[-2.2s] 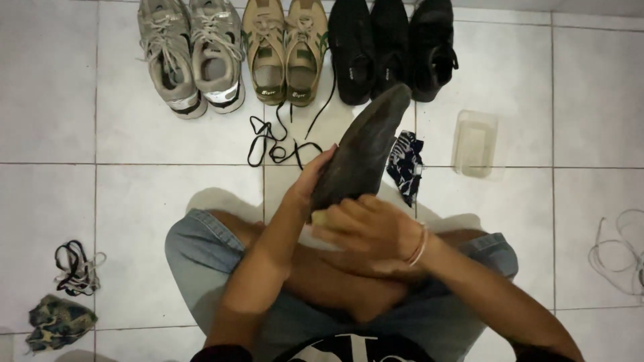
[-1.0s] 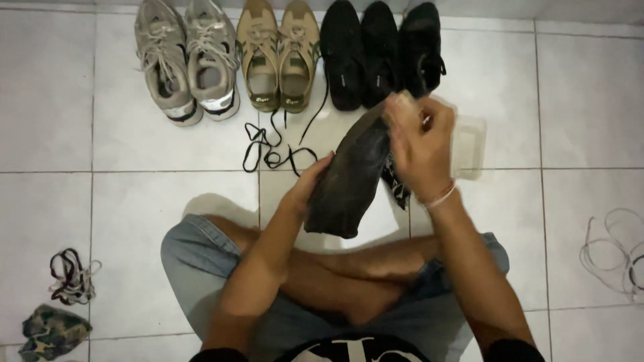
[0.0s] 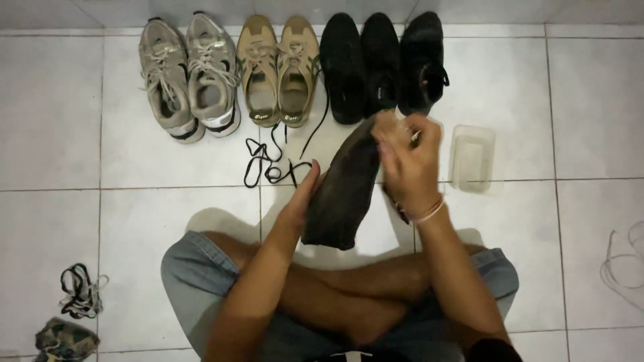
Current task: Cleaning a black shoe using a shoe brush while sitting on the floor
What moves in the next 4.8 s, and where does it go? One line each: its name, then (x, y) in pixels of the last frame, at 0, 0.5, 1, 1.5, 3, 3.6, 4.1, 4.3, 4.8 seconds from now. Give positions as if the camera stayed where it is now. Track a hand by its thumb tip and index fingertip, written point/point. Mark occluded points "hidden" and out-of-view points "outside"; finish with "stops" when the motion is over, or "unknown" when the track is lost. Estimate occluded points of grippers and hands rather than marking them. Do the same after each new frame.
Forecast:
black shoe: (343, 186) (353, 154) (350, 132) (351, 136) (337, 160) (338, 161) (335, 140) (333, 159) (340, 163)
wooden shoe brush: (392, 128) (342, 185) (346, 177) (363, 183) (372, 96) (338, 151) (316, 214) (370, 108) (398, 72)
left hand: (315, 161)/(343, 167) (332, 215)/(340, 164) (340, 179)/(337, 139) (348, 198)/(336, 130) (331, 206)/(322, 151) (325, 209)/(318, 156) (321, 225)/(309, 163) (320, 230)/(309, 162) (320, 228)/(316, 159)
right hand: (372, 142)/(382, 135) (335, 206)/(345, 186) (336, 184)/(347, 182) (341, 182)/(357, 193) (359, 121)/(359, 95) (331, 184)/(341, 153) (328, 209)/(322, 210) (362, 134)/(375, 109) (376, 98)/(371, 62)

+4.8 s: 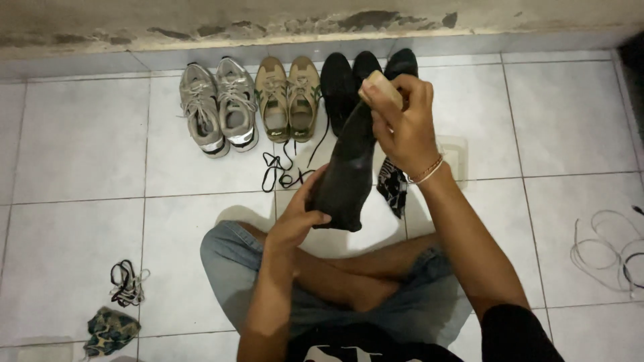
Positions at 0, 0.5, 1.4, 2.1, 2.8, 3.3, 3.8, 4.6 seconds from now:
black shoe: (348, 169) (355, 168) (345, 172) (336, 168) (335, 180) (344, 163) (344, 162) (336, 157)
wooden shoe brush: (384, 90) (402, 85) (393, 109) (332, 183) (353, 156) (331, 189) (333, 190) (334, 177)
left hand: (334, 224)/(328, 168) (341, 218)/(336, 168) (313, 182)/(340, 193) (304, 192)/(329, 201) (311, 189)/(327, 198) (315, 186)/(334, 198) (309, 187)/(320, 197) (308, 184)/(322, 199)
right hand: (370, 111)/(364, 84) (388, 111)/(386, 87) (379, 137)/(382, 108) (324, 178)/(325, 178) (341, 172)/(356, 174) (340, 193)/(323, 184) (331, 189)/(340, 189) (338, 190)/(333, 179)

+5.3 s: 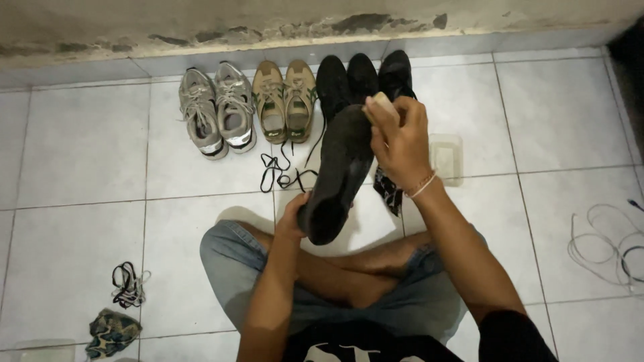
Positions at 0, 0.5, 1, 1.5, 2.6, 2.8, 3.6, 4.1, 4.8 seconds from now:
black shoe: (338, 173) (333, 173) (331, 179) (330, 159) (334, 173) (331, 179) (338, 180) (337, 187) (327, 178)
wooden shoe brush: (383, 111) (367, 124) (338, 160) (321, 187) (378, 105) (341, 167) (376, 110) (354, 147) (342, 160)
left hand: (309, 189)/(314, 203) (306, 183)/(314, 197) (305, 189)/(313, 199) (296, 189)/(303, 193) (319, 196)/(316, 178) (318, 197)/(318, 180) (321, 202)/(321, 186) (321, 203)/(317, 190) (297, 196)/(312, 205)
right hand: (366, 137)/(367, 121) (347, 155)/(358, 121) (330, 171)/(352, 169) (314, 193)/(332, 186) (368, 129)/(362, 102) (340, 183)/(333, 166) (365, 131)/(381, 124) (354, 161)/(341, 137) (344, 179)/(343, 144)

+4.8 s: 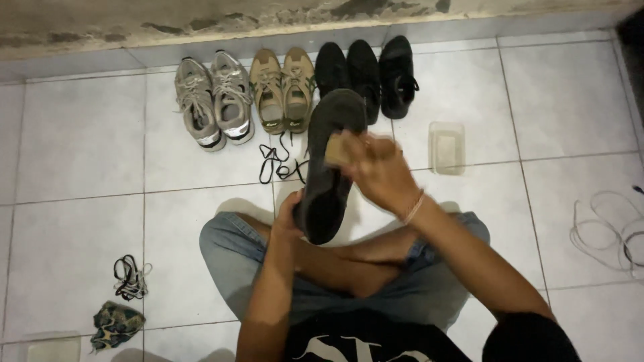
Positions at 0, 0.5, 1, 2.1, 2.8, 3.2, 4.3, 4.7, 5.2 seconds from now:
black shoe: (326, 169) (338, 172) (333, 173) (319, 164) (330, 177) (343, 179) (332, 177) stops
wooden shoe brush: (340, 151) (371, 111) (373, 118) (335, 185) (354, 146) (371, 128) (351, 179) (351, 181) (358, 151)
left hand: (296, 188)/(312, 197) (302, 191)/(318, 198) (297, 188)/(333, 200) (315, 181)/(337, 192) (312, 181)/(339, 193) (311, 192)/(324, 199) (314, 183)/(330, 196) (308, 190)/(326, 202) (302, 194)/(313, 203)
right hand: (342, 170)/(341, 135) (364, 138)/(354, 115) (366, 140)/(359, 122) (324, 191)/(353, 184) (355, 167)/(338, 146) (359, 150)/(372, 145) (343, 173)/(352, 186) (344, 187)/(362, 188) (346, 174)/(364, 151)

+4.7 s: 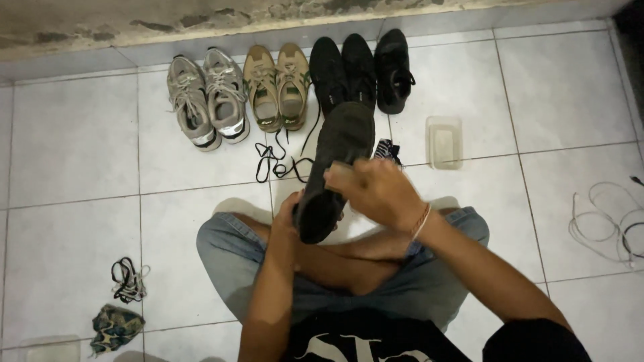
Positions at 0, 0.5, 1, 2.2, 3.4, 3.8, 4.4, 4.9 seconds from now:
black shoe: (329, 169) (329, 172) (334, 177) (330, 185) (343, 168) (343, 172) (336, 173) (334, 175)
wooden shoe brush: (344, 176) (351, 145) (367, 126) (335, 176) (335, 192) (342, 170) (366, 138) (361, 125)
left hand: (303, 185)/(321, 197) (298, 189)/(309, 198) (302, 194)/(314, 203) (301, 199)/(314, 201) (318, 195)/(321, 185) (315, 190)/(325, 186) (303, 191)/(318, 192) (303, 192)/(315, 198)
right hand: (337, 183)/(356, 183) (340, 169)/(358, 144) (361, 150)/(357, 128) (331, 173)/(352, 187) (324, 205)/(352, 202) (348, 184)/(355, 172) (357, 152)/(377, 139) (354, 139)/(357, 123)

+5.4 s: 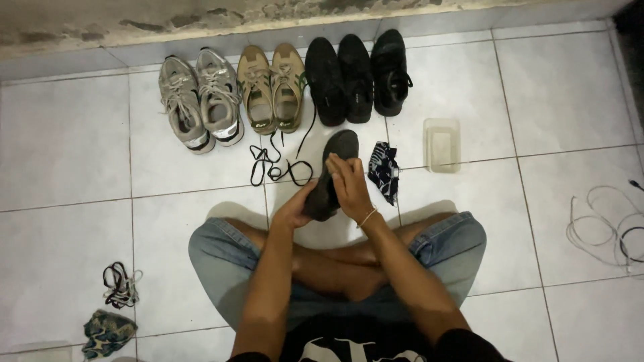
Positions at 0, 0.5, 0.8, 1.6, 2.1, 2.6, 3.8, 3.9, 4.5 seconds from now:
black shoe: (330, 174) (336, 178) (328, 179) (352, 168) (350, 187) (344, 175) (328, 169) (331, 158) (331, 164)
wooden shoe brush: (334, 166) (344, 173) (362, 175) (340, 189) (429, 138) (453, 137) (343, 151) (319, 209) (337, 154)
left hand: (317, 174)/(327, 185) (341, 204)/(320, 177) (340, 210)/(317, 184) (323, 173)/(327, 159) (334, 203)/(337, 182) (320, 193)/(321, 183) (309, 167)/(312, 157) (309, 164)/(313, 153) (313, 162)/(312, 152)
right hand: (334, 173)/(331, 154) (342, 175)/(342, 159) (360, 179)/(359, 161) (338, 205)/(335, 180) (425, 146)/(432, 125) (456, 136)/(460, 135) (327, 158)/(341, 167) (322, 199)/(313, 201) (326, 187)/(344, 162)

